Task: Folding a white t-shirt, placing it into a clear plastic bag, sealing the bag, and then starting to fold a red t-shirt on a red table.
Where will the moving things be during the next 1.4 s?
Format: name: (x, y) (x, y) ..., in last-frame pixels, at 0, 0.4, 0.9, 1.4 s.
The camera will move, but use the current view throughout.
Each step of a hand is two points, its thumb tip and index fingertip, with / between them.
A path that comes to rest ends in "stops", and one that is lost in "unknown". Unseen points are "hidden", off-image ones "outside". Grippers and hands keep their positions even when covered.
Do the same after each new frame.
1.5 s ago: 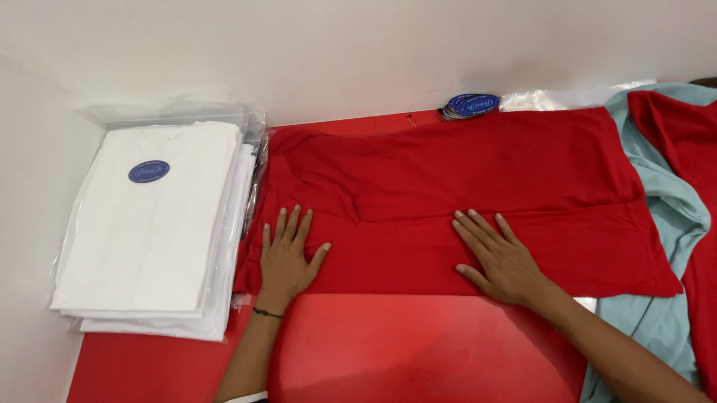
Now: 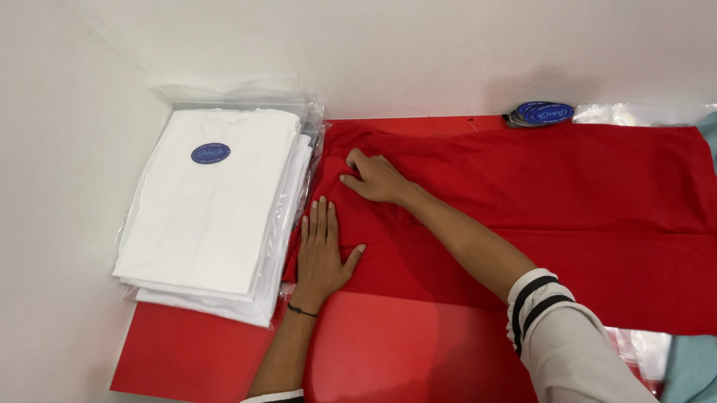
left hand: (366, 246)/(333, 204) (365, 246)/(335, 205) (351, 237)/(326, 212) (351, 237)/(327, 212)
right hand: (343, 177)/(351, 171) (365, 155)/(360, 129) (383, 179)/(391, 161) (387, 171)/(392, 155)

